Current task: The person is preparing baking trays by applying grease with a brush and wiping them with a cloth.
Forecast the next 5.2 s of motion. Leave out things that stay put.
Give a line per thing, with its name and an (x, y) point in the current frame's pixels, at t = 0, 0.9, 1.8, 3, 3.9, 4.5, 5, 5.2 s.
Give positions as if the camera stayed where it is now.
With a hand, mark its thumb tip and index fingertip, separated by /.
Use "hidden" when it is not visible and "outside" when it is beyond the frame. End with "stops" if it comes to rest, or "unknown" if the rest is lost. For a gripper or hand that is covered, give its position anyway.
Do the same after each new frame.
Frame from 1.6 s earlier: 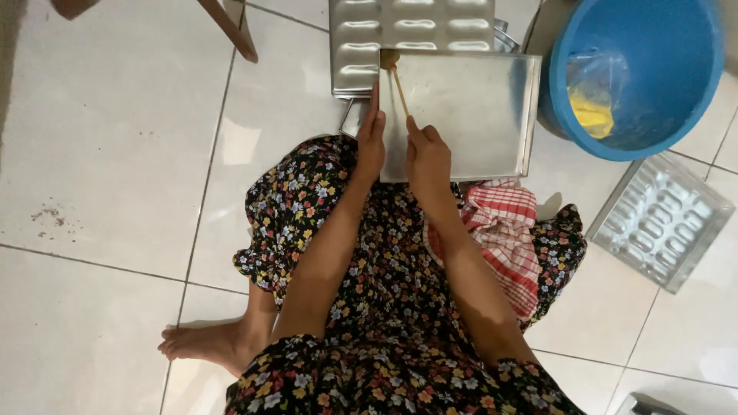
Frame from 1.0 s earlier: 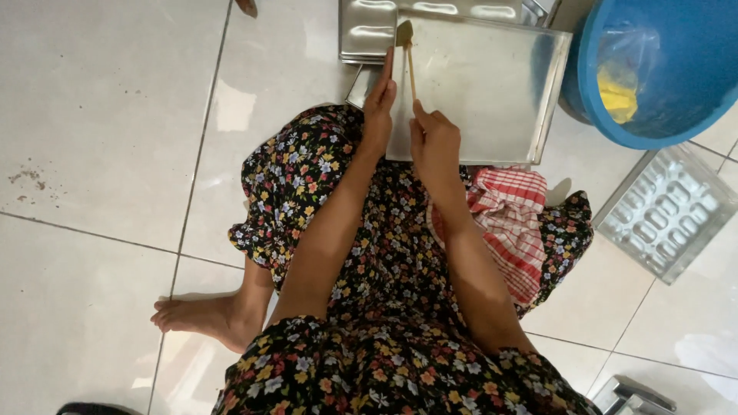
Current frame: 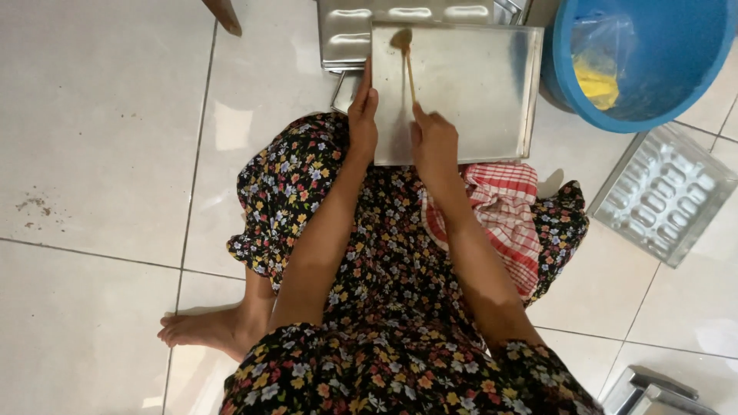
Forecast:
flat metal baking tray: (454, 93) (456, 93) (444, 98) (477, 130) (438, 117) (433, 114) (449, 119) (446, 113)
wooden-handled pastry brush: (409, 75) (422, 145) (411, 109) (439, 116) (439, 76) (490, 89) (402, 124) (401, 141)
left hand: (375, 89)/(369, 63) (373, 92)/(363, 60) (350, 105)/(348, 102) (415, 116)/(422, 87) (372, 124)/(370, 94) (374, 122)/(371, 91) (382, 124)/(382, 94) (382, 123)/(382, 92)
right hand: (415, 127)/(413, 106) (429, 187)/(426, 174) (423, 143)/(420, 131) (441, 160)/(438, 139) (440, 125)/(441, 103) (480, 126)/(484, 108) (407, 172)/(402, 154) (402, 181)/(397, 175)

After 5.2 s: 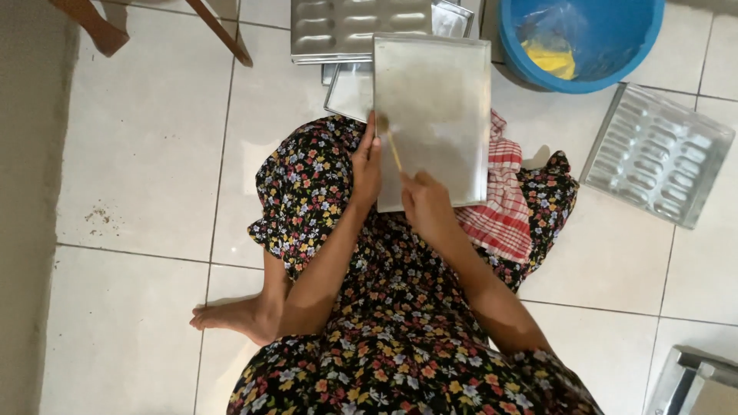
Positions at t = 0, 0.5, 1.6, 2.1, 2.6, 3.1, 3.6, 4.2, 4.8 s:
flat metal baking tray: (431, 122) (422, 103) (446, 104) (459, 124) (464, 129) (453, 118) (454, 119) (446, 109) (423, 105)
wooden-handled pastry brush: (393, 150) (394, 181) (425, 98) (431, 105) (422, 97) (445, 68) (449, 69) (438, 62) (438, 152)
left hand: (376, 138)/(373, 112) (365, 123)/(357, 96) (381, 118)/(376, 90) (394, 135)/(391, 109) (399, 142)/(398, 115) (392, 130)/(385, 105) (390, 132)/(382, 105) (383, 126)/(374, 98) (367, 123)/(358, 100)
right hand: (398, 185)/(395, 181) (414, 218)/(408, 211) (436, 143)/(435, 127) (444, 143)/(444, 137) (433, 148)/(429, 124) (456, 111)/(451, 95) (448, 114)/(446, 89) (450, 105)/(441, 83) (453, 190)/(454, 179)

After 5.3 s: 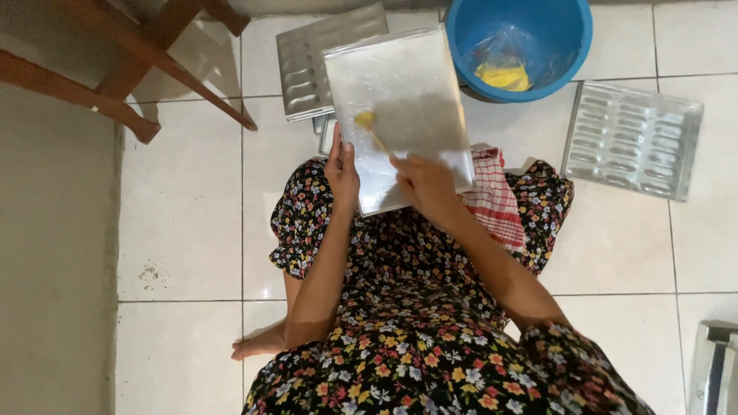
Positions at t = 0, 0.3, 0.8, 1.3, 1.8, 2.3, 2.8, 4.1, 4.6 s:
flat metal baking tray: (399, 120) (426, 132) (417, 134) (381, 126) (375, 118) (450, 104) (631, 156) (673, 164) (648, 149)
wooden-handled pastry brush: (379, 142) (382, 93) (417, 98) (422, 115) (435, 110) (548, 100) (723, 171) (665, 107) (519, 76)
left hand: (349, 145)/(335, 125) (370, 151)/(358, 128) (365, 154)/(352, 132) (334, 151)/(319, 132) (328, 141)/(310, 121) (390, 127)/(378, 109) (583, 149)/(587, 122) (591, 164)/(583, 133) (467, 169)/(473, 148)
right hand: (399, 176)/(388, 162) (398, 137)/(390, 114) (435, 135)/(427, 114) (443, 146)/(432, 132) (451, 141)/(442, 129) (531, 134)/(540, 119) (685, 203)/(694, 199) (641, 145)/(652, 125) (516, 102)/(513, 87)

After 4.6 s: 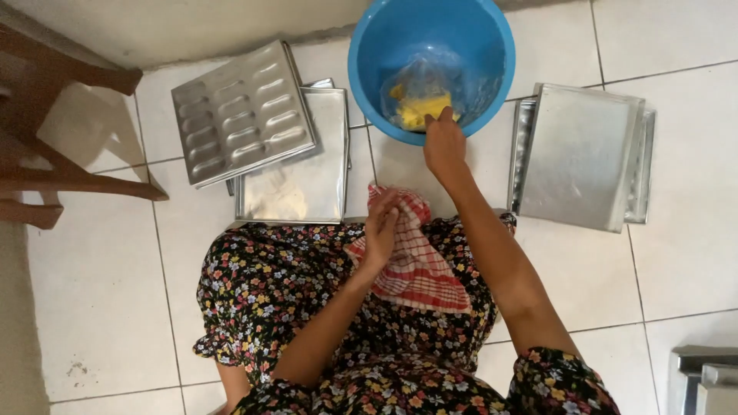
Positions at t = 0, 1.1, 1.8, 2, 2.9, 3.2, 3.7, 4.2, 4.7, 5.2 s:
metal baking tray with oval molds: (243, 114) (243, 114) (242, 103) (256, 116) (297, 212) (313, 209) (276, 203) (300, 236) (378, 233) (357, 229)
red and white checkered cloth: (408, 256) (408, 256) (408, 256) (408, 256) (422, 240) (449, 240) (480, 284) (495, 249) (377, 268) (403, 229)
left hand: (395, 209)/(395, 189) (263, 172)/(238, 156) (203, 174)/(170, 163) (210, 187)/(178, 177) (216, 237)/(166, 232) (223, 239)/(192, 224) (168, 267)/(128, 254) (211, 248)/(174, 228) (296, 220)/(280, 197) (257, 233)/(239, 211)
right hand: (432, 130)/(426, 115) (374, 121)/(362, 110) (318, 143)/(323, 103) (321, 183)/(320, 135) (407, 222)/(409, 208) (473, 233)/(464, 220) (522, 310)/(504, 304) (521, 265)/(523, 253) (298, 243)/(301, 232) (317, 201)/(329, 196)

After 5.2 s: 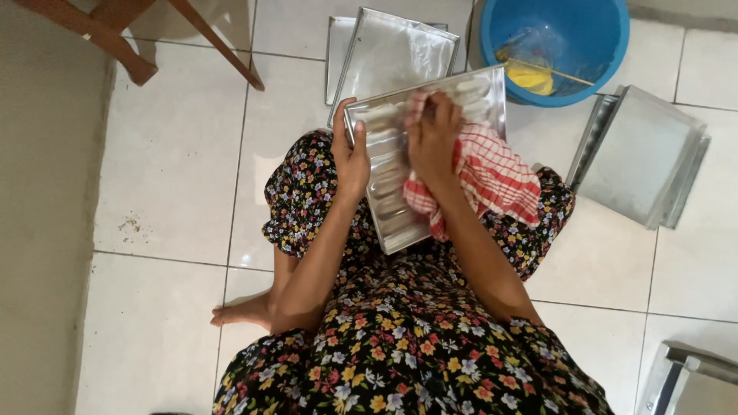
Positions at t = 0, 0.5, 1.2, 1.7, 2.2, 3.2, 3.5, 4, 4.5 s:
metal baking tray with oval molds: (432, 156) (445, 160) (428, 169) (426, 169) (428, 172) (424, 179) (423, 178) (428, 175) (426, 169)
red and white checkered cloth: (475, 171) (464, 174) (462, 162) (441, 158) (454, 162) (459, 187) (556, 227) (415, 207) (414, 196)
left hand: (355, 117)/(349, 89) (368, 118)/(363, 93) (364, 126)/(360, 108) (363, 123)/(361, 103) (364, 131)/(365, 113) (359, 140)/(359, 124) (362, 138)/(361, 119) (366, 132)/(366, 112) (364, 126)/(364, 109)
right hand: (408, 115)/(416, 116) (372, 143)/(376, 146) (392, 149)/(398, 128) (366, 167)/(362, 151) (383, 156)/(382, 134) (460, 162)/(467, 156) (594, 221)/(582, 199) (375, 176)/(374, 161) (370, 158)/(370, 140)

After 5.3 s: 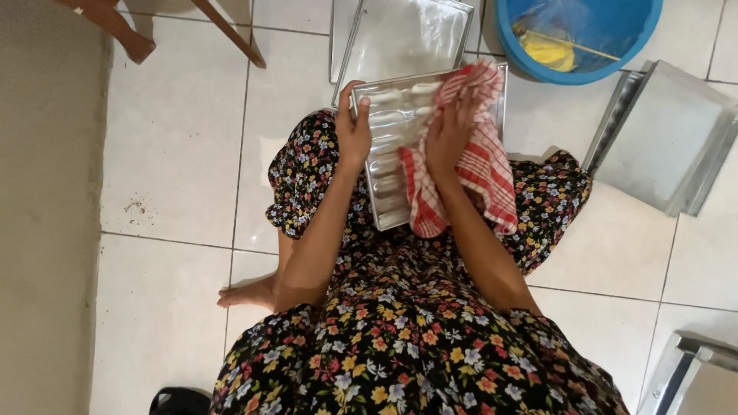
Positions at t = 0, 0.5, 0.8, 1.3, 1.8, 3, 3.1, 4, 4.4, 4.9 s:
metal baking tray with oval molds: (434, 144) (432, 153) (440, 134) (422, 125) (418, 151) (407, 141) (410, 144) (416, 129) (410, 130) (410, 131)
red and white checkered cloth: (464, 156) (424, 156) (441, 149) (443, 132) (430, 130) (445, 127) (442, 130) (451, 132) (446, 121) (451, 115)
left hand: (364, 100)/(361, 83) (367, 92)/(370, 97) (373, 102)/(378, 100) (382, 168)/(387, 102) (366, 122)/(375, 111) (350, 133)/(357, 119) (353, 130)/(363, 120) (364, 115)/(368, 108) (350, 121)/(358, 113) (348, 121)/(361, 112)
right hand: (436, 111)/(450, 90) (368, 137)/(366, 118) (401, 119)/(407, 99) (393, 116)/(389, 108) (379, 108)/(377, 87) (420, 81)/(433, 58) (399, 84)/(409, 58) (406, 86)/(412, 60) (419, 73)/(428, 48) (418, 59)/(431, 35)

